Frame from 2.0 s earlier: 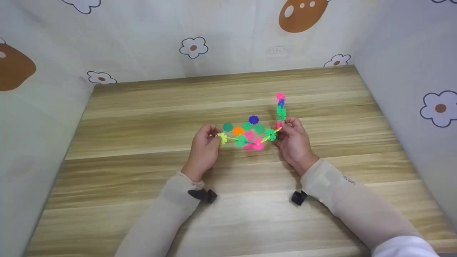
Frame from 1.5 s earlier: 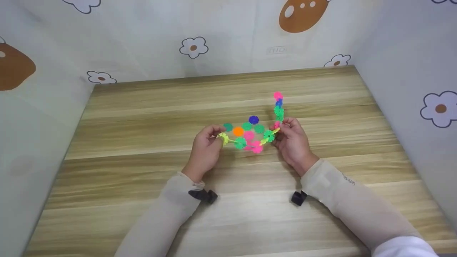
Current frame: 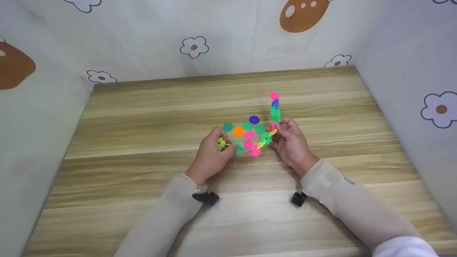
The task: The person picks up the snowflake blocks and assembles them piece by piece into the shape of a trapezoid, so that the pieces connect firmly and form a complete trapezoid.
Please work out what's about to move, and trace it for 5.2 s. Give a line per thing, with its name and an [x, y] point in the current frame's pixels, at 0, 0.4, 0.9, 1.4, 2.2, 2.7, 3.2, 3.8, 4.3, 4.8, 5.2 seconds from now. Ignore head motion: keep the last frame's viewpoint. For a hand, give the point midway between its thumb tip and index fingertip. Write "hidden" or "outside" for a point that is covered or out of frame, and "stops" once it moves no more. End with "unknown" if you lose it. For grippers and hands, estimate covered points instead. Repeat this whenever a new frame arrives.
left hand: [229, 145] [229, 148] [228, 147] [226, 143] [226, 143] [224, 140] [222, 137] [224, 137] [224, 137] [231, 139] [230, 143]

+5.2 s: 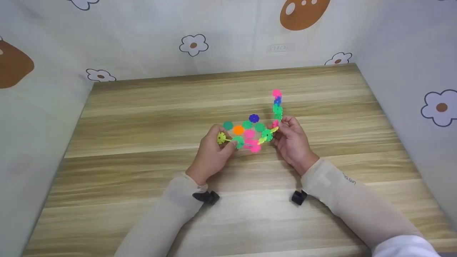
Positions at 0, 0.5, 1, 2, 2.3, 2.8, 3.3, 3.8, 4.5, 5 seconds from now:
multicolored snowflake block chain: [267, 135] [267, 135] [267, 135] [264, 136] [261, 136] [257, 143] [268, 141] [281, 139] [278, 138] [270, 142]
left hand: [230, 141] [229, 143] [230, 142] [229, 143] [220, 132] [216, 128] [223, 134] [234, 146] [239, 164] [227, 143]
right hand: [276, 123] [276, 123] [276, 124] [274, 125] [274, 127] [266, 127] [271, 122] [278, 121] [276, 120] [272, 124]

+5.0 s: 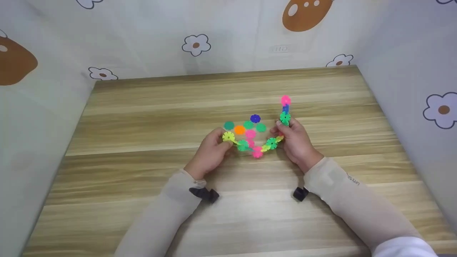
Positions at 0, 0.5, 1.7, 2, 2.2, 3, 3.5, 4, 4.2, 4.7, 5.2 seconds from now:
multicolored snowflake block chain: [271, 143] [243, 153] [245, 168] [246, 168] [246, 169] [247, 168] [256, 165] [259, 162] [260, 163] stops
green snowflake block: [261, 128] [261, 128] [261, 128] [262, 133] [262, 137] [255, 127] [242, 131] [240, 131] [238, 135] stops
left hand: [228, 142] [208, 130] [218, 135] [218, 135] [219, 135] [221, 133] [224, 135] [227, 135] stops
right hand: [273, 124] [268, 136] [259, 129] [260, 135] [262, 140] [254, 127] [240, 132] [237, 133] [236, 135] stops

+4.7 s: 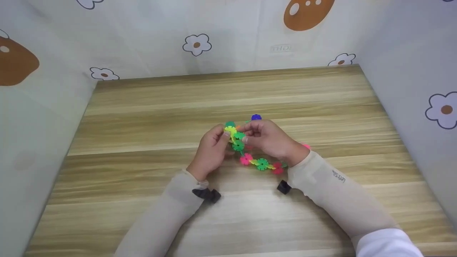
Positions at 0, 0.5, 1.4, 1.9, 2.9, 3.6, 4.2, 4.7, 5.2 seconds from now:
pink snowflake block: hidden hidden [252, 147] [257, 149] [249, 133] [247, 134] [244, 133] stops
pink snowflake block: [251, 134] [251, 134] [251, 134] [251, 134] [251, 134] [251, 134] [251, 134] [260, 144] [255, 134]
right hand: [237, 138] [236, 137] [249, 150] [254, 151] [248, 135] [244, 135] [252, 133] [258, 144] [255, 135]

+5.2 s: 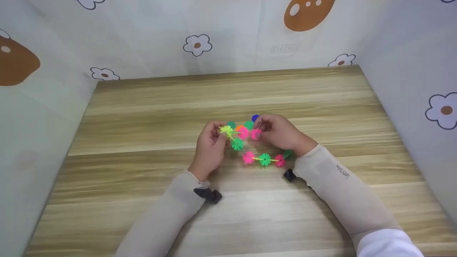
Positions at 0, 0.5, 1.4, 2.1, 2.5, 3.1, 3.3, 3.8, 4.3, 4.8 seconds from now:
pink snowflake block: [256, 134] [253, 133] [252, 133] [250, 132] [252, 132] [248, 131] [249, 131] [251, 133] [248, 131] [246, 129]
blue snowflake block: [256, 118] [256, 118] [256, 118] [256, 118] [256, 118] [254, 121] [254, 122] [262, 134] [261, 141] [257, 129]
right hand: [255, 135] [252, 131] [250, 135] [244, 133] [244, 134] [254, 129] [255, 130] [262, 137] [261, 140] [257, 129]

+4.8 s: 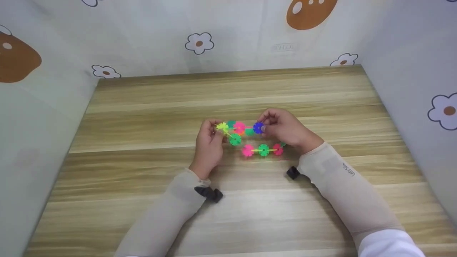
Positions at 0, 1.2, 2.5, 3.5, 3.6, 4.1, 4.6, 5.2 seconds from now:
multicolored snowflake block chain: [264, 150] [262, 151] [261, 155] [262, 159] [262, 159] [263, 160] [262, 158] [260, 152]
pink snowflake block: [239, 128] [238, 131] [234, 137] [235, 138] [236, 139] [237, 141] [234, 136] [231, 133]
pink snowflake block: [248, 128] [246, 129] [243, 137] [244, 139] [244, 140] [246, 143] [242, 137] [239, 131]
blue snowflake block: [258, 128] [255, 128] [251, 135] [252, 138] [253, 140] [254, 143] [251, 136] [248, 129]
green snowflake block: [250, 131] [250, 131] [250, 131] [250, 131] [253, 133] [260, 146] [258, 135] [259, 129]
left hand: [219, 129] [221, 131] [236, 137] [238, 139] [238, 140] [239, 142] [236, 137] [232, 133]
right hand: [258, 128] [254, 128] [250, 135] [254, 134] [254, 136] [257, 146] [258, 135] [256, 130]

